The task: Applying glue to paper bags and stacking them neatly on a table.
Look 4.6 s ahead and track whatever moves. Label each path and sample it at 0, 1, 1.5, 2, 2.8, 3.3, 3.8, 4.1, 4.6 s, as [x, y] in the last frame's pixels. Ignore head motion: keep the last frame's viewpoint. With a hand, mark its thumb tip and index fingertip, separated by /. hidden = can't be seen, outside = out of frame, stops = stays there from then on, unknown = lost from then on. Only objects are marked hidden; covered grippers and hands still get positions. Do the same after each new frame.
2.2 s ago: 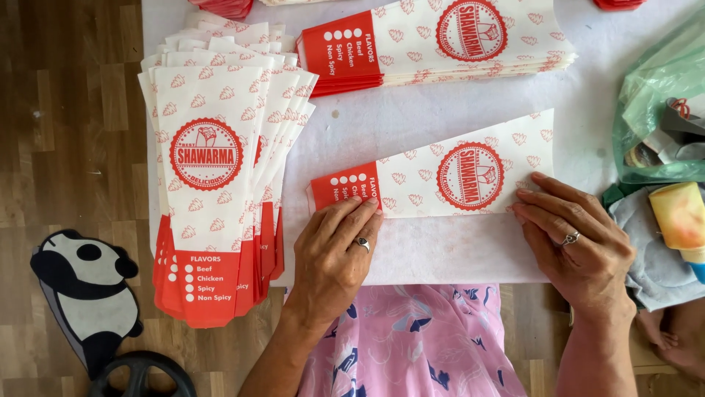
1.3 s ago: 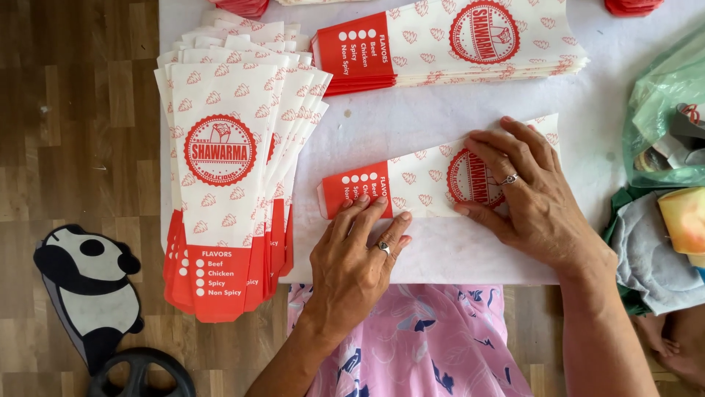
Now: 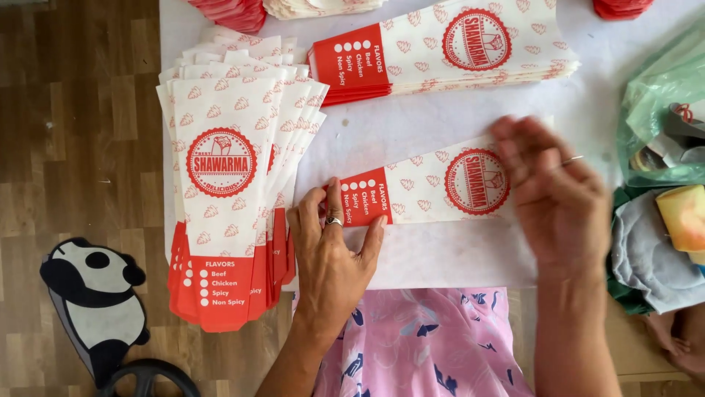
red and white shawarma paper bag: [449, 185] [453, 227] [478, 94] [451, 55] stops
red and white shawarma paper bag: [222, 195] [222, 195] [240, 183] [472, 173] stops
yellow glue bottle with blue tip: [686, 224] [686, 224] [686, 224] [691, 211] [593, 206] [623, 219] [657, 234] [566, 214] [667, 209]
left hand: [382, 216]/[334, 181] [447, 288]/[446, 230] [213, 202]/[185, 186] [418, 217]/[413, 188] [403, 181]/[404, 183] [409, 182]/[407, 183] [403, 180]/[405, 184] stops
right hand: [538, 154]/[527, 123] [561, 124]/[581, 76] [508, 122]/[478, 110] [663, 213]/[662, 211] [580, 199]/[608, 209] unknown

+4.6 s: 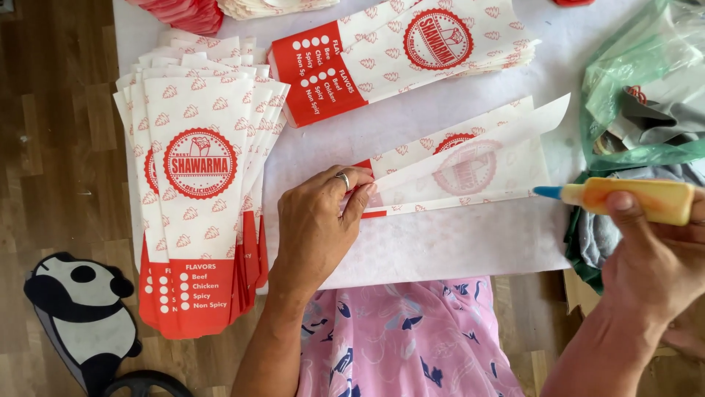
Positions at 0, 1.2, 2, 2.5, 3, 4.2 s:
red and white shawarma paper bag: [438, 171] [435, 171] [431, 168] [424, 170] [409, 178] [410, 179]
yellow glue bottle with blue tip: [626, 198] [598, 197] [461, 204] [480, 189] [632, 206] [625, 209]
left hand: [366, 182]/[367, 186] [366, 184]/[366, 186] [365, 179]/[365, 178] [364, 184]/[362, 188] [354, 220]/[350, 210] [363, 233]/[355, 215]
right hand: [620, 190]/[659, 190] [590, 188]/[628, 194] [463, 202]/[486, 192] [483, 195]/[510, 155] [591, 175]/[594, 180] [438, 193]/[442, 179]

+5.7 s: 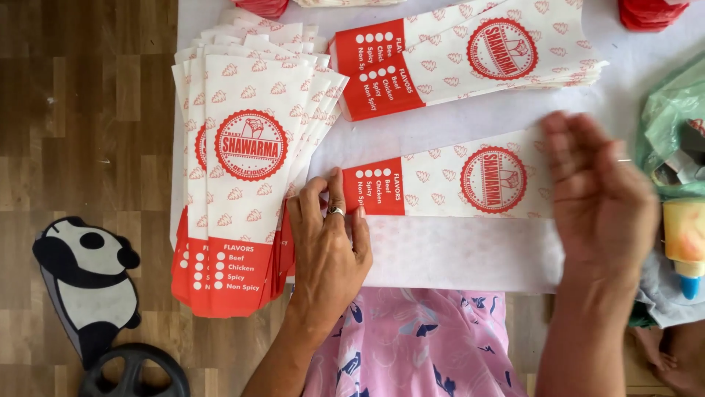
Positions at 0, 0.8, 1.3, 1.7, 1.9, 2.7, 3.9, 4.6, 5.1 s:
red and white shawarma paper bag: [463, 182] [466, 181] [477, 62] [468, 47] stops
red and white shawarma paper bag: [247, 180] [247, 180] [293, 163] [472, 193] [470, 195] [481, 191] [476, 185] [463, 170] [463, 169]
yellow glue bottle with blue tip: [685, 239] [685, 239] [685, 239] [685, 239] [682, 236] [602, 230] [416, 236] outside [701, 253]
left hand: [356, 210]/[337, 173] [454, 259]/[444, 186] [263, 209]/[250, 208] [392, 215]/[394, 197] [421, 238]/[415, 218] [411, 200]/[406, 200] [404, 177]/[400, 187] [406, 203]/[402, 198] [385, 198]/[390, 199]
right hand: [599, 155]/[578, 128] [633, 221]/[645, 176] [507, 104]/[511, 108] [617, 217]/[615, 195] [680, 238]/[700, 239] [585, 229]/[616, 233] [404, 246]/[419, 223] [668, 217]/[651, 214] [551, 200]/[543, 201]

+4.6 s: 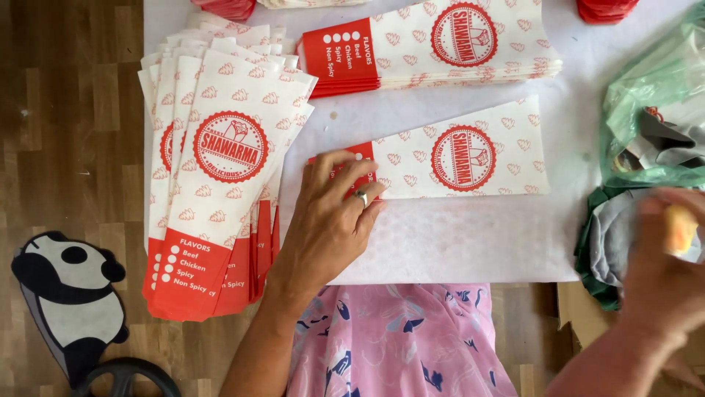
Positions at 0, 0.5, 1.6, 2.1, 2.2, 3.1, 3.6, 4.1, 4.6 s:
red and white shawarma paper bag: [435, 162] [435, 161] [436, 161] [434, 159] [436, 163] [439, 194] [461, 123] [433, 45] [433, 45]
red and white shawarma paper bag: [221, 180] [221, 180] [221, 180] [221, 180] [221, 180] [221, 180] [228, 171] [440, 176] [444, 176]
yellow glue bottle with blue tip: [677, 228] [662, 230] [662, 230] [662, 230] [662, 230] [662, 230] [662, 230] [663, 226] [610, 226]
left hand: [381, 196]/[376, 192] [360, 193]/[365, 194] [382, 201]/[373, 197] [392, 186]/[365, 139] [363, 191]/[335, 148] [426, 290]/[420, 203] [182, 214]/[131, 184] [390, 215]/[394, 188] [390, 175]/[384, 176]
right hand: [631, 198]/[616, 196] [520, 186]/[512, 188] [466, 189]/[486, 113] [466, 193]/[490, 107] [468, 192]/[497, 103] [521, 113]/[526, 81] [492, 151]/[467, 137] [648, 222]/[701, 202] [608, 226]/[643, 217]

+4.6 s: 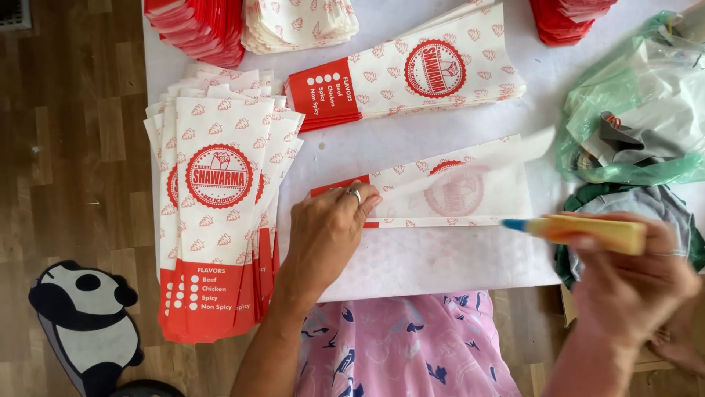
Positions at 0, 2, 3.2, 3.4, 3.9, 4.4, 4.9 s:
yellow glue bottle with blue tip: [584, 230] hidden [631, 235] stops
left hand: [376, 197]/[370, 198] [367, 221]/[369, 225] [389, 211]/[374, 225] [385, 212]/[370, 214] [413, 210]/[385, 163] [405, 265]/[357, 189] [423, 316]/[412, 231]

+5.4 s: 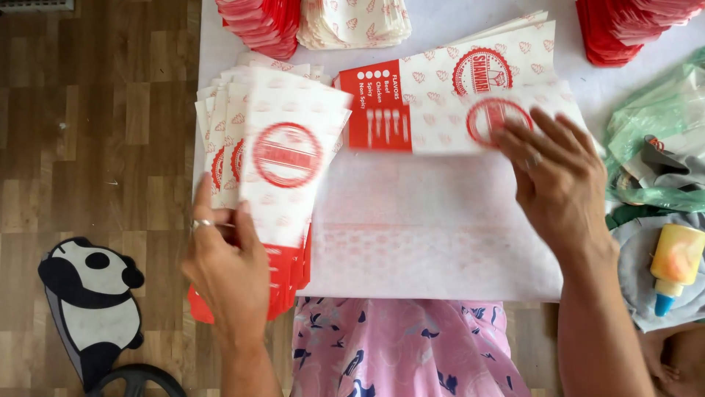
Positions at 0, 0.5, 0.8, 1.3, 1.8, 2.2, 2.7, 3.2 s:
red and white shawarma paper bag: [471, 124] [456, 88] stops
red and white shawarma paper bag: [279, 185] [464, 191] [464, 189] [471, 188] [470, 187] [472, 186] [467, 193] [467, 191]
yellow glue bottle with blue tip: [675, 261] [671, 263] [681, 260] [591, 232] [600, 235] [435, 214] [606, 248] [569, 276]
left hand: [246, 208]/[211, 182] [415, 224]/[417, 202] [412, 209]/[417, 207] [417, 185]/[409, 193] [414, 183]/[409, 185] [414, 173]/[412, 179] [423, 215]/[410, 223] [431, 214]/[417, 218]
right hand: [513, 146]/[493, 136] [655, 255]/outside outside/[686, 254] [585, 230]/[619, 236] [599, 231]/[634, 240] [444, 219]/[463, 214] [610, 251]/[608, 234] [588, 274]/[570, 241]

